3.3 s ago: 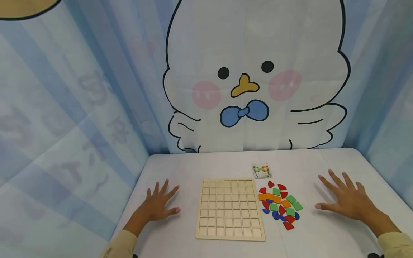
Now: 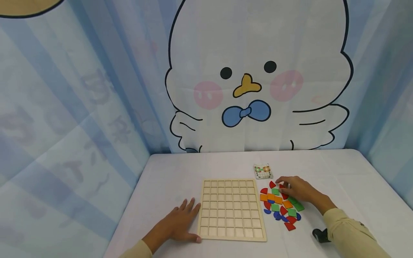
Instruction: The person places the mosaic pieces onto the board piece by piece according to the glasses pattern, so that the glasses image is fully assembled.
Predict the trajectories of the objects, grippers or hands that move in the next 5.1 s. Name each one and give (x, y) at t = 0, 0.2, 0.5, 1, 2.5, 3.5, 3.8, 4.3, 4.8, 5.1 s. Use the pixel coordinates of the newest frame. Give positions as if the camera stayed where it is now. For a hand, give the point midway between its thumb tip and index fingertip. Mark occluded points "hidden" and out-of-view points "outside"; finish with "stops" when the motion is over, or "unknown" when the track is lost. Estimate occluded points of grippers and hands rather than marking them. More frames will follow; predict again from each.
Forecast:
red quarter-circle mosaic piece: (282, 186) (282, 186) (280, 187) (278, 185) (256, 189) (252, 189) stops
right hand: (278, 188) (278, 189) (276, 190) (273, 188) (253, 190) stops

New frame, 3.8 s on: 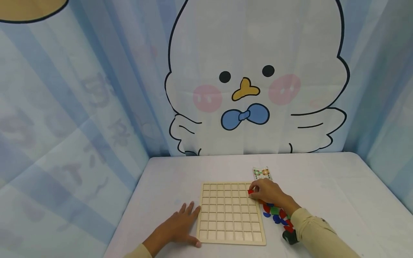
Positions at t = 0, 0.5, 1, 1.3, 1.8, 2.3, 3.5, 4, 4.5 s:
right hand: (250, 193) (250, 193) (250, 194) (250, 194) (252, 191) (268, 189) (268, 201) stops

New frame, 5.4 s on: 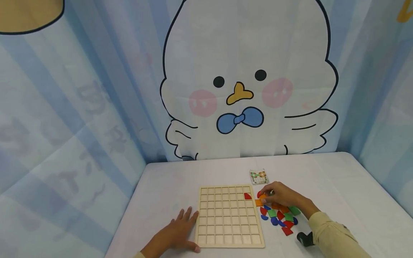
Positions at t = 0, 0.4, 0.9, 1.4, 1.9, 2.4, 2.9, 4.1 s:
orange square mosaic piece: (263, 198) (257, 198) (251, 195) (247, 195) (243, 195) (242, 194) stops
right hand: (260, 199) (256, 197) (251, 194) (246, 194) (243, 194) (242, 194) stops

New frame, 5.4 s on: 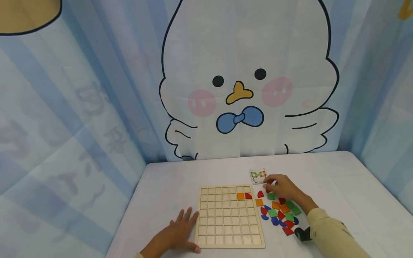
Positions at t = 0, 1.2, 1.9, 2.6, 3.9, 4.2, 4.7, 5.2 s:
red quarter-circle mosaic piece: (268, 190) (268, 190) (268, 189) (268, 187) (241, 194) (238, 194) (235, 195) (233, 194)
right hand: (263, 184) (268, 189) (269, 189) (264, 187) (241, 194) (238, 194) (235, 194) (233, 194)

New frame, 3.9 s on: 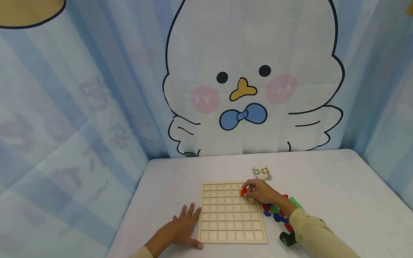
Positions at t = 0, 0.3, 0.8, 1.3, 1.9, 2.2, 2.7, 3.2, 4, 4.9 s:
red quarter-circle mosaic piece: (244, 191) (241, 191) (237, 192) stops
right hand: (243, 191) (241, 191) (238, 191) (235, 191) (237, 192) (238, 192) (238, 192) (238, 192) (257, 194) (261, 198)

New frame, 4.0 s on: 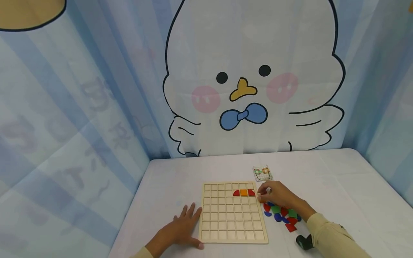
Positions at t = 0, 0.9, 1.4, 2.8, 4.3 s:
orange square mosaic piece: (262, 201) (263, 199) (263, 199) (251, 198) (238, 200)
right hand: (257, 194) (262, 198) (261, 198) (250, 196) (239, 200)

